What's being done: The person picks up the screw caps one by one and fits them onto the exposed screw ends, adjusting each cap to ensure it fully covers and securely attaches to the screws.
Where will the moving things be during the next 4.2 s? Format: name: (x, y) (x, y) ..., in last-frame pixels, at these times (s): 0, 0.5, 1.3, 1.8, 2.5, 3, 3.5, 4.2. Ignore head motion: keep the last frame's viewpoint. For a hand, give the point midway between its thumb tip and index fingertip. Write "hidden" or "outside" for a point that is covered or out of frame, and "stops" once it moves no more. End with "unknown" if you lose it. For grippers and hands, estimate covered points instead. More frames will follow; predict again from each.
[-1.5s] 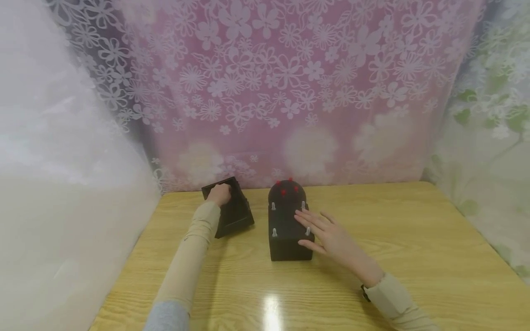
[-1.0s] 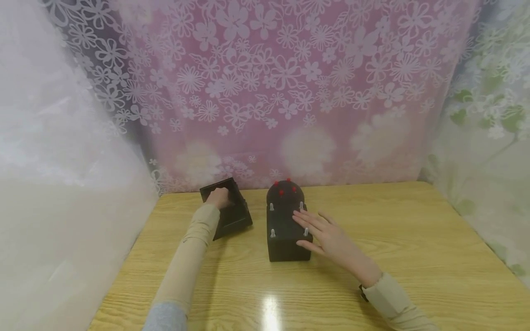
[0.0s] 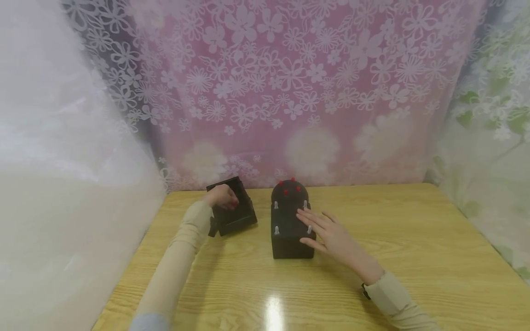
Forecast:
red screw cap: (234, 204) (238, 204) (250, 203) (261, 201) (273, 201) stops
left hand: (243, 202) (247, 202) (258, 200) (268, 198) (279, 198) (280, 198) stops

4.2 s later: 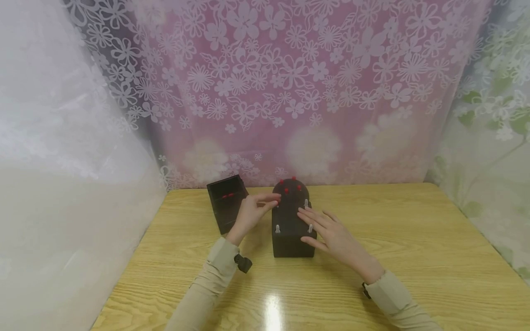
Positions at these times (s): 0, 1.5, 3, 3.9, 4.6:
left hand: (285, 199) (241, 175) (241, 191) (238, 199) (245, 198)

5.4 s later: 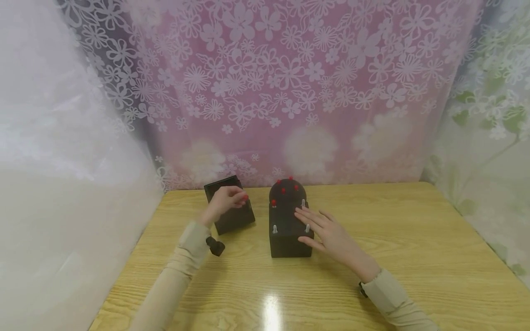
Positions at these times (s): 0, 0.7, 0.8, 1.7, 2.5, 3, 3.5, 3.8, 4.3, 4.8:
red screw cap: (245, 199) (265, 192) (269, 192) (297, 194) (303, 199) stops
left hand: (252, 195) (272, 188) (275, 188) (304, 191) (311, 195) (311, 198) (304, 186) (289, 182) (260, 175) (239, 172)

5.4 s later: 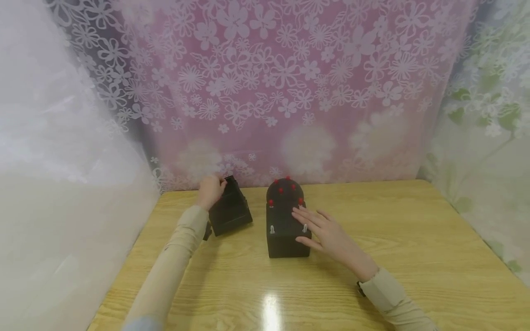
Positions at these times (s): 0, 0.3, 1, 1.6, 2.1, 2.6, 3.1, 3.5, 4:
left hand: (232, 183) (230, 191) (229, 194) (230, 196) (229, 197) (230, 196) (229, 202) (236, 205) (242, 206)

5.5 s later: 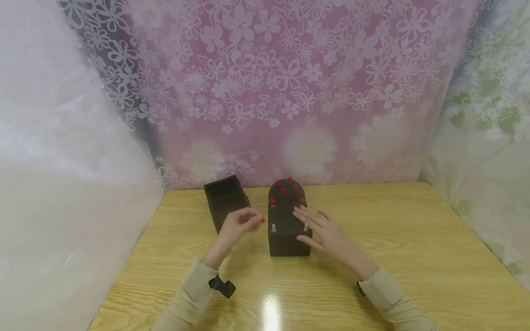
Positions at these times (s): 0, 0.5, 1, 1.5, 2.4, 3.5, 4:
red screw cap: (263, 221) (269, 224) stops
left hand: (268, 217) (274, 220) (277, 220) (281, 220) (282, 222) (247, 195) (242, 194)

